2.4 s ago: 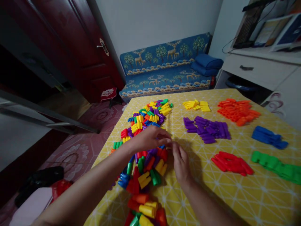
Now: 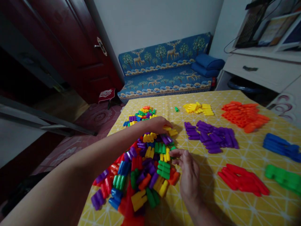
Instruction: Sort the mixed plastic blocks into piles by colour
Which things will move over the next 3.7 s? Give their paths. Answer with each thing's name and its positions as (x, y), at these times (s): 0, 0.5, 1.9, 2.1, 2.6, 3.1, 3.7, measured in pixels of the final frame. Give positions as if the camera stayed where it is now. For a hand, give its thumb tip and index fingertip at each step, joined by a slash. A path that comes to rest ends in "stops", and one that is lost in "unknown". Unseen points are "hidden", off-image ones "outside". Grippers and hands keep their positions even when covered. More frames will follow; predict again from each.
heap of mixed-colour plastic blocks: (140, 160) (140, 159) (148, 161) (142, 164) (138, 167) (131, 175) (133, 168)
small green block: (177, 109) (177, 109) (178, 116) (175, 128) (169, 148) hidden hidden
left hand: (166, 132)/(173, 130) (159, 113)/(159, 109) (182, 125)/(182, 117) (178, 138)/(179, 133) (152, 156)/(156, 151) outside (130, 185)/(136, 175)
right hand: (185, 152)/(173, 154) (185, 151)/(172, 155) (187, 151)/(178, 151) (190, 149)/(188, 141) (169, 154)/(167, 141) (171, 153)/(167, 142) (173, 154)/(166, 144)

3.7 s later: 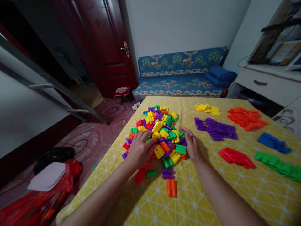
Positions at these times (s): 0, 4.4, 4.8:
green plastic block: hidden (183, 133) (191, 141)
left hand: (155, 146)/(159, 142) (167, 183)/(166, 164) (184, 145)/(183, 126)
right hand: (186, 132)/(180, 128) (175, 133)/(175, 129) (182, 138)/(183, 133)

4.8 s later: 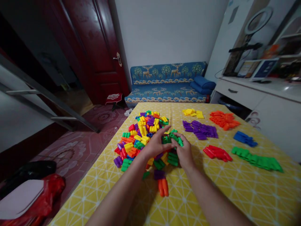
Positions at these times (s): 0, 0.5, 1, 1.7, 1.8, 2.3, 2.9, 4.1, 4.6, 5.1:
green plastic block: (179, 141) (169, 137) (208, 133) (239, 152) (244, 155) hidden hidden hidden hidden hidden
green plastic block: hidden hidden hidden hidden hidden hidden hidden (194, 137) (255, 152) (254, 151)
red plastic block: hidden hidden hidden hidden hidden hidden (214, 157) hidden (218, 169) (218, 169)
left hand: (173, 145)/(172, 127) (162, 138)/(167, 128) (165, 139)/(168, 131) (166, 140)/(169, 132) (166, 140)/(169, 132) (166, 140)/(170, 133) (166, 140)/(170, 134) (168, 138)/(170, 135) (166, 138)/(171, 136) (167, 139)/(171, 138)
right hand: (171, 138)/(172, 134) (169, 140)/(167, 138) (208, 136)/(208, 133) (233, 151)/(234, 147) (239, 153)/(239, 150) (232, 151)/(222, 148) (207, 155)/(203, 151) (192, 138)/(191, 130) (244, 146)/(248, 148) (184, 148)/(175, 139)

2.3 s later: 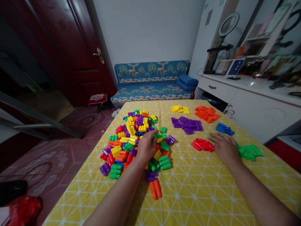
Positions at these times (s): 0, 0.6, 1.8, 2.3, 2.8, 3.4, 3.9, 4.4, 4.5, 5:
green plastic block: hidden hidden (182, 133) (234, 140) stops
red plastic block: hidden (201, 149) hidden (206, 161) stops
left hand: (156, 139)/(159, 132) (156, 139)/(160, 132) (158, 137)/(159, 134) (156, 137)/(160, 134) (156, 138)/(161, 137) (170, 150)/(170, 143) (167, 150)/(167, 149) stops
right hand: (216, 142)/(207, 140) (195, 148)/(192, 145) (180, 134)/(180, 126) (224, 136)/(228, 137) (174, 144)/(165, 137) (172, 138)/(170, 138) (171, 139)/(170, 140) (171, 144)/(166, 138) stops

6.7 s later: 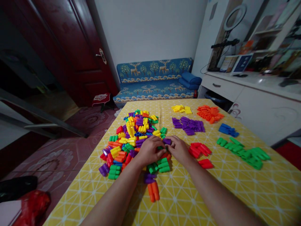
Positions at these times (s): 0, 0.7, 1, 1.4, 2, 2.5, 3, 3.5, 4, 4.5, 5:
purple plastic block: (167, 142) (168, 141) (167, 141) (168, 141) (167, 141) (167, 142) (172, 136) (183, 125) hidden hidden hidden
right hand: (168, 145)/(165, 138) (168, 145)/(165, 138) (168, 145)/(165, 139) (168, 145)/(165, 138) (168, 145)/(164, 139) (171, 147)/(164, 138) (174, 138)/(172, 131) (179, 126)/(177, 121) (165, 139)/(160, 131) (163, 134)/(164, 130) (164, 137)/(163, 131)

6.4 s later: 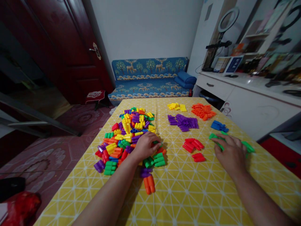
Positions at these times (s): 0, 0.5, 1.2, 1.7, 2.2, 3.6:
heap of mixed-colour plastic blocks: (127, 139) (127, 139) (127, 139) (127, 139) (127, 139) (135, 142)
green plastic block: hidden (159, 143) (161, 139) (181, 131) (209, 135) hidden
left hand: (161, 144)/(161, 144) (158, 140)/(161, 141) (159, 142)/(160, 136) (157, 141)/(161, 141) (157, 142)/(161, 142) (154, 118)/(151, 113)
right hand: (217, 143)/(211, 140) (164, 149)/(159, 138) (163, 141)/(164, 134) (188, 131)/(185, 128) (205, 133)/(204, 132) (157, 135)/(155, 130)

